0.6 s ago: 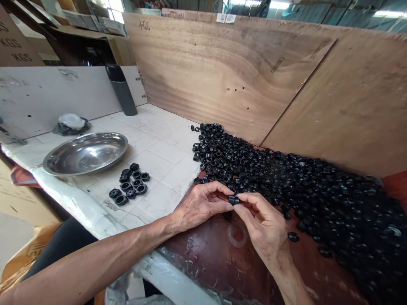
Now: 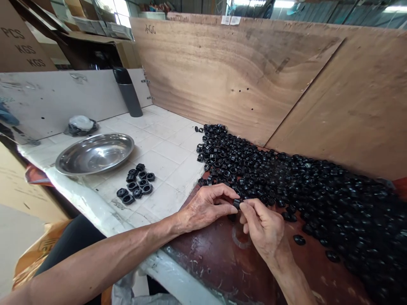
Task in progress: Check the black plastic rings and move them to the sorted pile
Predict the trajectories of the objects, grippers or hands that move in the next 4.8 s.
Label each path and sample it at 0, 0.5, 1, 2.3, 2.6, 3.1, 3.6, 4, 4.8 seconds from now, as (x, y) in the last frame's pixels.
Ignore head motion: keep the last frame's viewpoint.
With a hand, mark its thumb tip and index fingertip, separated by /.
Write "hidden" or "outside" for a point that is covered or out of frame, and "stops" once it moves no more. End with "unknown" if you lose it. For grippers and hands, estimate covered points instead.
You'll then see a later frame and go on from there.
black plastic ring: (237, 203) (238, 204) (236, 201) (237, 202) (237, 202) (235, 213) (200, 249) stops
left hand: (239, 210)/(238, 202) (242, 208)/(238, 200) (241, 206)/(237, 199) (241, 207)/(239, 200) (239, 208)/(240, 201) (230, 217)/(232, 212) (214, 221)/(207, 213) (214, 217)/(214, 212) (222, 222)/(226, 208)
right hand: (242, 204)/(240, 212) (246, 203)/(243, 216) (242, 206)/(245, 222) (241, 204)/(240, 205) (240, 203)/(239, 205) (244, 199)/(243, 210) (242, 223)/(244, 225) (257, 214)/(258, 214) (225, 217)/(225, 212)

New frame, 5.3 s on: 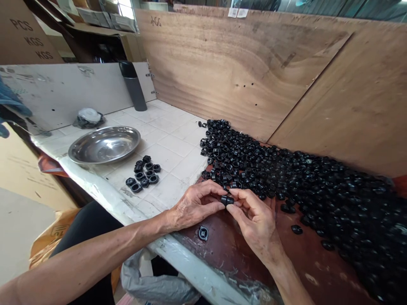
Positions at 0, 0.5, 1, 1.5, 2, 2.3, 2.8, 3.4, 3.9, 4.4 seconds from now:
right hand: (230, 203)/(228, 193) (234, 204)/(238, 201) (229, 203)/(229, 197) (225, 202)/(227, 199) (228, 203)/(228, 207) (229, 203)/(228, 197) (230, 202)/(228, 200) (229, 200)/(231, 191) (228, 202)/(227, 207) (228, 201)/(226, 200)

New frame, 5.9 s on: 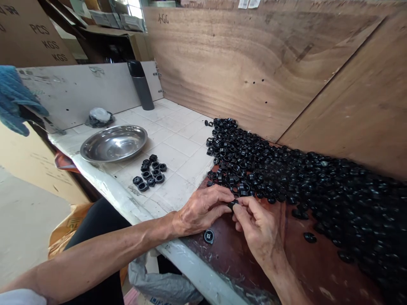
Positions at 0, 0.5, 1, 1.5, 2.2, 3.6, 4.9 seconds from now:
black plastic ring: (233, 204) (234, 202) (233, 201) (233, 200) (233, 200) (179, 171) (179, 171)
left hand: (229, 210)/(235, 201) (231, 208)/(235, 200) (233, 206)/(234, 198) (233, 205)/(235, 198) (234, 205)/(233, 196) (236, 216)/(234, 219) (240, 204)/(243, 196)
right hand: (236, 203)/(234, 209) (237, 202)/(235, 206) (236, 202)/(234, 203) (235, 201)/(234, 202) (236, 203)/(233, 202) (249, 211)/(246, 208) (246, 200)/(244, 201)

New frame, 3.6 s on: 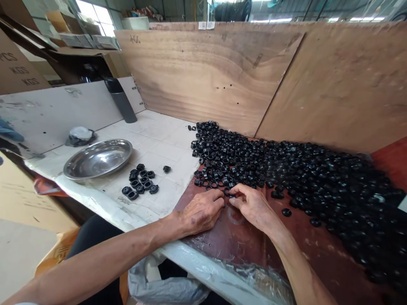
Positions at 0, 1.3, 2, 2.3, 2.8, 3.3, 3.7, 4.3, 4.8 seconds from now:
left hand: (222, 206)/(222, 209) (221, 193)/(224, 186) (219, 194)/(224, 185) (222, 191)/(225, 185) stops
right hand: (233, 199)/(231, 197) (226, 189)/(225, 190) (228, 187)/(225, 194) (227, 189)/(224, 188) (227, 189)/(224, 188) (225, 192)/(228, 201) (224, 191)/(228, 200) (228, 187)/(226, 192) (226, 190)/(225, 189)

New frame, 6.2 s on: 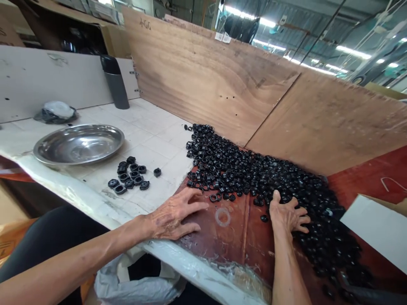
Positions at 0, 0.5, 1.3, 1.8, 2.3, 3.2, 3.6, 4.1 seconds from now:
black plastic ring: hidden hidden (216, 215) (211, 209) (214, 203) (213, 198) stops
bunch of black plastic rings: (287, 197) (257, 189) (229, 201) hidden hidden hidden hidden hidden
left hand: (199, 225)/(205, 211) (170, 195)/(170, 199) (214, 218)/(217, 211) (206, 214)/(211, 207) (210, 209)/(213, 198) (211, 205)/(215, 196) stops
right hand: (280, 192)/(293, 199) (251, 186)/(256, 188) (223, 244)/(226, 233) (216, 212)/(213, 208) (215, 204)/(214, 201) (216, 199)/(215, 197) (215, 201)/(221, 214) (217, 197)/(217, 207)

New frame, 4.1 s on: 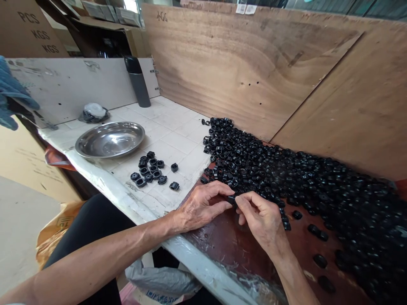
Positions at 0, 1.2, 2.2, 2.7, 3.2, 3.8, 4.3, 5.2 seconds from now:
right hand: (237, 197)/(237, 209) (235, 199)/(232, 200) (236, 200)/(234, 196) (241, 192)/(235, 198) (235, 198)/(234, 195) (237, 199)/(234, 195) (235, 199)/(234, 195) (241, 196)/(238, 204)

